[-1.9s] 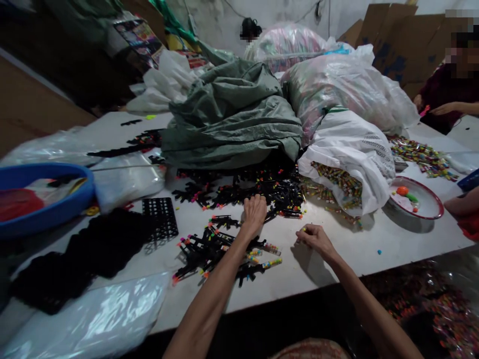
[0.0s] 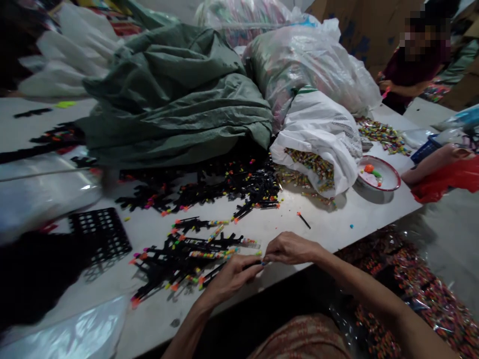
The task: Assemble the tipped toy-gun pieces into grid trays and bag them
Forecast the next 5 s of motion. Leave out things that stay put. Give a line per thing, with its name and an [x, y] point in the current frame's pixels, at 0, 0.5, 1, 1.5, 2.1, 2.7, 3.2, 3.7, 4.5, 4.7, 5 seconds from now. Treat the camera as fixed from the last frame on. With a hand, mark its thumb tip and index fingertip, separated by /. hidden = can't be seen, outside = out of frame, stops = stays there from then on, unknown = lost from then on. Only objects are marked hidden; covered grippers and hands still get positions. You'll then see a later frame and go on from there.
black toy gun: hidden hidden [238, 200] [233, 203] [256, 238] [249, 258] [235, 267] hidden hidden hidden hidden
black toy gun: hidden hidden [265, 207] [265, 207] [265, 207] [265, 207] [265, 207] [269, 206] [242, 230] stops
bunch of colorful candy tubes: hidden hidden hidden [293, 184] [286, 220] [285, 231] [268, 244] [291, 211] [280, 226] [283, 224] [282, 229]
left hand: [264, 265]/[259, 278] [231, 220]/[230, 213] [241, 212]/[244, 207] [235, 209]/[237, 206] [263, 233]/[263, 230] [260, 246]/[267, 237] [239, 257]/[246, 250] [261, 212]/[267, 202] [261, 231]/[254, 225] [262, 231]/[255, 226] [262, 234]/[258, 229]
right hand: [264, 263]/[268, 265] [304, 181]/[299, 181] [298, 182]/[293, 182] [291, 192]/[291, 192] [278, 229]/[278, 228] [284, 233]/[272, 232] [274, 236]/[264, 236] [283, 216]/[284, 219] [274, 232]/[273, 234] [276, 232]/[273, 233] [278, 237]/[276, 240]

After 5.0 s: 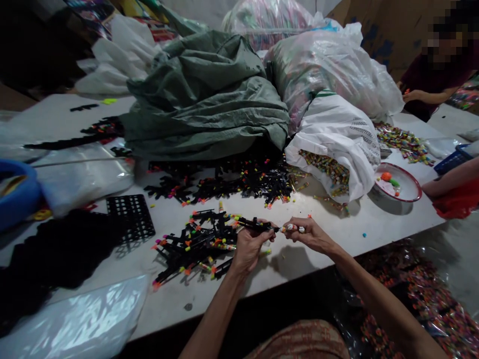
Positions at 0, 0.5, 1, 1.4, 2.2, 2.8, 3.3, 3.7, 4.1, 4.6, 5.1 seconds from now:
black toy gun: hidden hidden [265, 187] [278, 222] [277, 236] [234, 231] [230, 220] stops
black toy gun: hidden hidden hidden hidden hidden hidden [281, 183] [280, 229] [277, 230] [275, 237] [263, 252]
bunch of colorful candy tubes: [293, 228] [289, 216] [303, 210] [304, 210] [298, 218] [299, 208] [315, 203] [300, 213] [298, 220] [298, 226] [285, 243]
left hand: [274, 231]/[270, 227] [211, 220]/[180, 215] [274, 191]/[274, 183] [286, 222]/[285, 224] [283, 234]/[287, 232] [258, 218]/[257, 210] [285, 188]/[287, 179] [287, 228]/[291, 221] [287, 231]/[290, 227] [284, 238]/[289, 235] [276, 254]/[278, 257]
right hand: [289, 236]/[287, 240] [285, 219]/[287, 223] [295, 212]/[297, 219] [297, 209]/[298, 216] [293, 214]/[298, 215] [293, 211]/[294, 213] [311, 203]/[308, 207] [298, 213]/[293, 214] [296, 222]/[290, 220] [294, 230]/[288, 229] [284, 249]/[279, 250]

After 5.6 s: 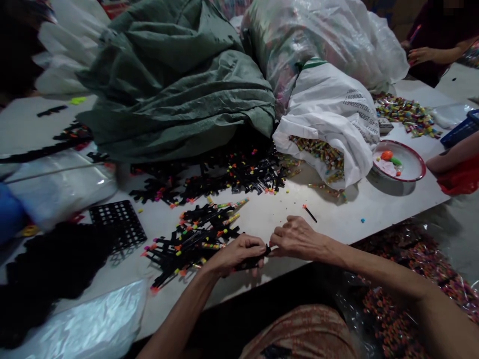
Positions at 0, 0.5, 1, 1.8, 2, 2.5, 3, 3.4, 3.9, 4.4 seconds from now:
black toy gun: [251, 261] [219, 241] hidden hidden hidden hidden hidden hidden hidden hidden
black toy gun: hidden hidden [272, 176] [273, 226] [273, 228] [269, 245] hidden hidden hidden hidden
black toy gun: hidden hidden hidden hidden hidden hidden hidden [257, 184] [271, 211] [272, 221]
clear tube of colorful candy: hidden hidden [295, 193] [288, 216] [287, 218] [286, 240] hidden hidden hidden hidden
clear tube of colorful candy: hidden hidden hidden hidden hidden hidden hidden [306, 196] [285, 204] [284, 217]
left hand: [269, 248]/[264, 261] [233, 238]/[233, 233] [280, 181]/[281, 175] [279, 225]/[283, 231] [278, 228]/[284, 228] [275, 243]/[279, 249] [255, 191]/[261, 189] [261, 190]/[267, 182] [279, 211]/[278, 215] [278, 222]/[278, 223]
right hand: [270, 254]/[278, 243] [279, 239]/[281, 225] [294, 204]/[291, 197] [290, 218]/[283, 215] [291, 219]/[284, 219] [285, 240]/[281, 245] [308, 188]/[304, 185] [300, 202]/[302, 199] [287, 207]/[286, 201] [286, 216]/[283, 214]

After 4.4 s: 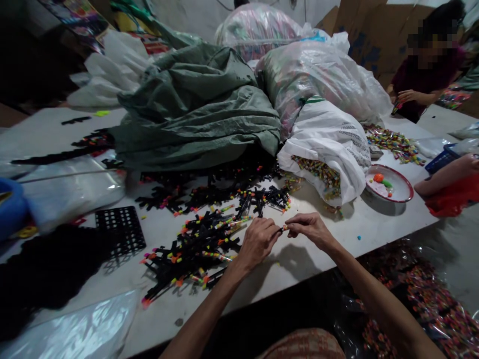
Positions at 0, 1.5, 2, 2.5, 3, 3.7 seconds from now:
black toy gun: [274, 232] [248, 233] [246, 241] [243, 241] hidden hidden
clear tube of colorful candy: [287, 227] [296, 215] [276, 234] [268, 241] hidden hidden
clear tube of colorful candy: hidden hidden hidden hidden [348, 204] [311, 214]
left hand: [280, 233]/[280, 235] [264, 234]/[258, 229] [265, 241]/[254, 236] [262, 243]/[255, 236] unknown
right hand: [289, 227]/[285, 225] [294, 223]/[292, 216] [275, 233]/[278, 229] [269, 246]/[266, 241] [339, 210]/[338, 209] [309, 217]/[306, 215]

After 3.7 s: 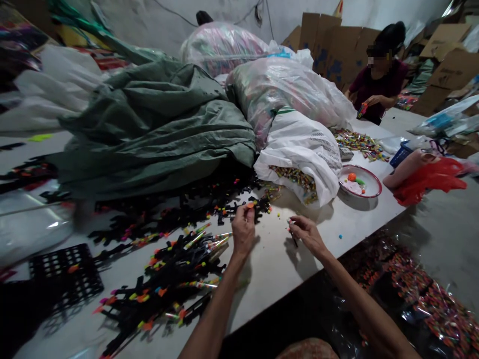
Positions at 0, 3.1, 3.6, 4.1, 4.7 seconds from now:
black toy gun: [245, 210] hidden hidden [267, 258] [255, 271]
clear tube of colorful candy: [292, 222] hidden hidden [281, 250] [269, 261]

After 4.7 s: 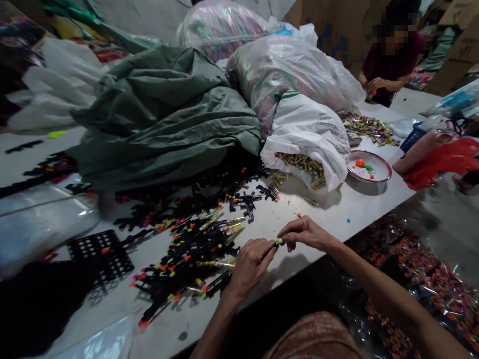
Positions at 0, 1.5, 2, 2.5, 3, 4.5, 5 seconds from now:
black toy gun: hidden [255, 192] [264, 238] [265, 250] [262, 261] hidden hidden
black toy gun: hidden hidden hidden hidden hidden [270, 200] [271, 213]
clear tube of colorful candy: hidden hidden [278, 230] [275, 243] [270, 252] hidden hidden
left hand: [277, 249]/[280, 248] [254, 200]/[258, 198] [269, 239]/[270, 237] [270, 248]/[271, 249] [265, 259]/[265, 262] [268, 204]/[273, 203] unknown

